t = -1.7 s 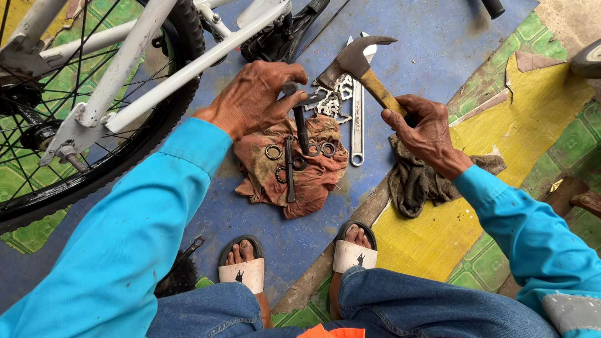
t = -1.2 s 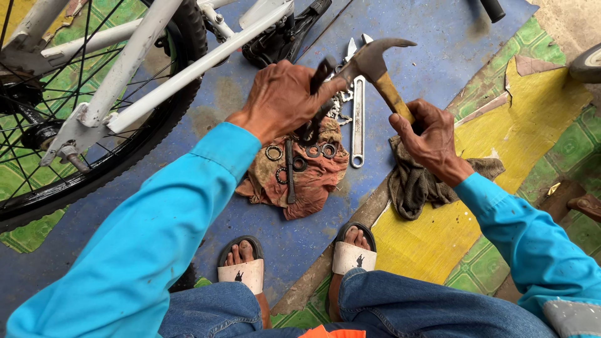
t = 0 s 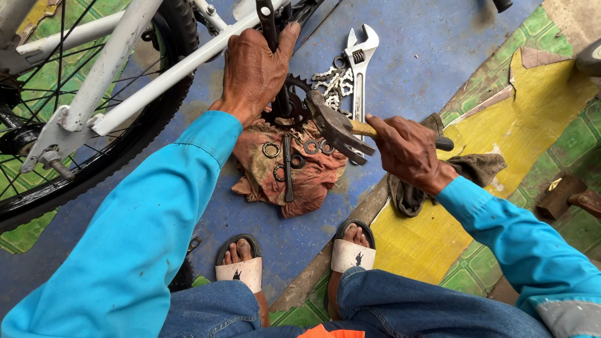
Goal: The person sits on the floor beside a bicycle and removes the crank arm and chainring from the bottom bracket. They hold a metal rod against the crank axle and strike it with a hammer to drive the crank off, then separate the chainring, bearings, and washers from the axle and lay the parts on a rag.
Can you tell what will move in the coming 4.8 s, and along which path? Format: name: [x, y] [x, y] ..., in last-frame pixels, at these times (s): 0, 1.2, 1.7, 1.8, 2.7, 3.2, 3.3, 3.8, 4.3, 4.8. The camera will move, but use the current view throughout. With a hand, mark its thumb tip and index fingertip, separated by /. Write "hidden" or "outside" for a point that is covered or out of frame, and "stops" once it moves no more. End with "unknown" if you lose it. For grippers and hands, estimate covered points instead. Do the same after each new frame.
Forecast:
claw hammer with yellow and black handle: [366, 130] [393, 148] [430, 89] [433, 96] [431, 119] stops
black Z-shaped one-piece crank: [282, 94] [301, 109] [310, 124] [308, 129] [327, 128] [312, 128] [309, 122] [316, 121] [315, 92] [302, 86]
small chainring with cutouts: [293, 101] [313, 110] [332, 112] [334, 112] [352, 134] [346, 116] [346, 117] [357, 120] [367, 111] [377, 124]
left hand: [298, 32]/[263, 70] outside/[258, 44] [312, 16]/[283, 79] [319, 22]/[287, 83] [357, 95]/[318, 128] [323, 36]/[298, 99] [303, 19]/[288, 83] [336, 55]/[302, 105] outside/[213, 51] outside/[251, 57]
right hand: [378, 134]/[369, 117] [405, 158]/[394, 128] [424, 108]/[434, 91] [427, 108]/[438, 92] [334, 168]/[332, 61] [332, 162]/[329, 73] [333, 160]/[331, 72] [341, 160]/[344, 74] [363, 135]/[366, 84] [368, 142]/[378, 105]

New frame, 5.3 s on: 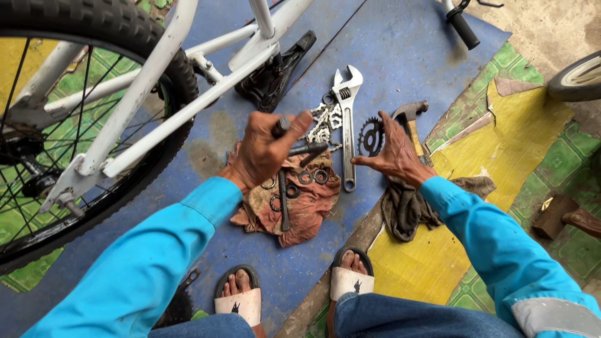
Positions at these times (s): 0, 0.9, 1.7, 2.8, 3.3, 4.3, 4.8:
black Z-shaped one-piece crank: [300, 150] [281, 130] [289, 130] [282, 160] [272, 154] [275, 146] [275, 146]
crank with large solid black chainring: [178, 306] [178, 306] [178, 306] [178, 306] [178, 306] [178, 306] [148, 316]
left hand: [309, 119]/[288, 149] [270, 83]/[253, 93] [273, 104]/[262, 84] [236, 151]/[242, 164] [236, 157]/[238, 160] [114, 283]/[106, 287] [106, 315]/[104, 315]
right hand: [353, 164]/[382, 111] [359, 167]/[370, 116] [333, 160]/[342, 128] [324, 157]/[325, 156] [311, 152]/[320, 152] [228, 231]/[211, 217] [158, 320]/[156, 307]

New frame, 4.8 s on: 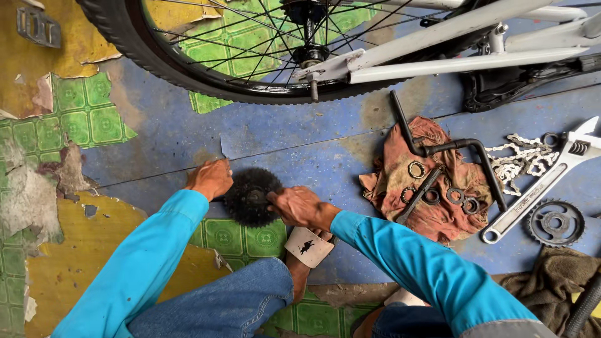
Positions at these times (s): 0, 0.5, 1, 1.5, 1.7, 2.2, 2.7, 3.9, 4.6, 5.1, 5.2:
crank with large solid black chainring: [254, 197] [318, 193] [355, 210] [377, 194] [374, 191] [373, 184] [370, 182] [357, 181] [355, 180] [359, 180] [360, 181]
dark threaded bearing cone ring: hidden [320, 194] [365, 214] [393, 205] [393, 202] hidden hidden [372, 186] [371, 184] [374, 187] [375, 187]
left hand: [230, 172]/[227, 170] [273, 152]/[257, 160] [335, 165]/[338, 181] [409, 175]/[390, 178] [413, 170]/[392, 169] [409, 159]/[391, 163] [403, 152]/[385, 160] [367, 140]/[361, 152] [364, 139]/[360, 149] [372, 144]/[365, 151] [373, 144]/[366, 151]
right hand: [266, 209]/[269, 198] [358, 211]/[359, 198] [412, 257]/[409, 255] [396, 248]/[398, 237] [399, 211]/[398, 205] [387, 193]/[379, 205] [386, 187]/[377, 201] [478, 161]/[488, 140] [474, 165]/[491, 152] [458, 194]/[451, 195] [440, 230]/[425, 225]

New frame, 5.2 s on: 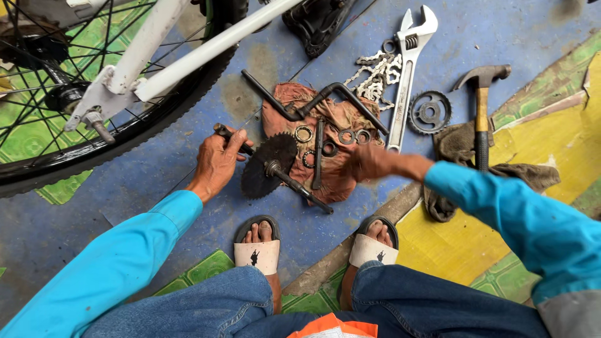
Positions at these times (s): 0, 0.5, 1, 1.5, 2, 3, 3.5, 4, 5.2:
left hand: [243, 132]/[245, 141] [252, 127]/[251, 139] stops
right hand: [351, 169]/[339, 172] [320, 168]/[323, 164] [276, 159]/[279, 174] [275, 157]/[277, 172] [274, 169]/[290, 172] [280, 155]/[285, 171] [275, 173]/[292, 161] [281, 153]/[286, 172] [277, 155]/[280, 175]

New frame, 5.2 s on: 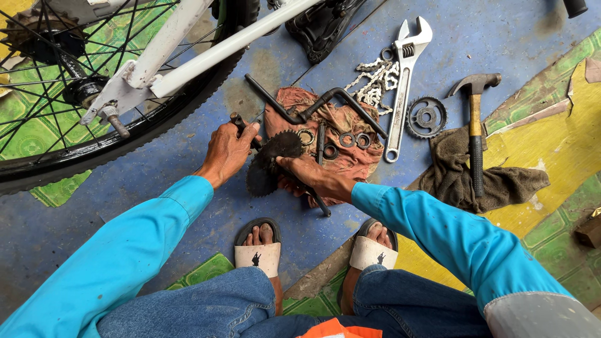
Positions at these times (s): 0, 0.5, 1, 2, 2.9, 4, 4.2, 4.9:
right hand: [279, 158]/[281, 178] [276, 163]/[288, 180] [272, 177]/[295, 166] [278, 176]/[294, 164] [286, 151]/[291, 169] [276, 160]/[281, 177] [274, 166]/[283, 174] [274, 166]/[285, 176]

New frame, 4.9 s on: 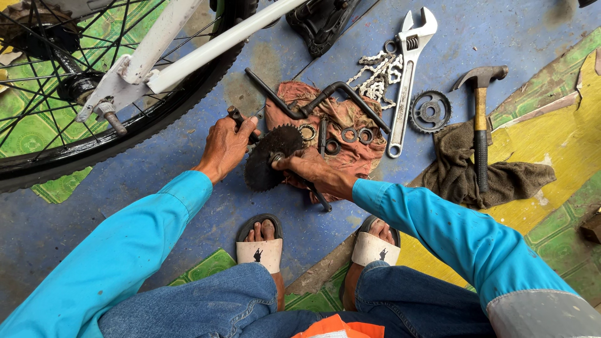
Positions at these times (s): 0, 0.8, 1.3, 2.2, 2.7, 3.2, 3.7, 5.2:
crank with large solid black chainring: [274, 158] [273, 157] [273, 158] [283, 165] [287, 167] [285, 167] [283, 169] [280, 172]
dark threaded bearing cone ring: [277, 161] [278, 160] [288, 170] [313, 179] [320, 181] [320, 178] [327, 186] [367, 186]
left hand: [256, 120]/[254, 136] [255, 119]/[253, 135] [253, 121]/[253, 134] [272, 130]/[258, 143] [275, 131]/[268, 135] [272, 130]/[266, 138] [269, 133]/[264, 142] [265, 139]/[259, 148]
right hand: [275, 162]/[286, 171] [274, 164]/[287, 174] [286, 171]/[304, 179] [312, 181]/[319, 184] [311, 184]/[312, 182] [312, 185]/[315, 180] [319, 194]/[323, 186] [361, 193]/[360, 169]

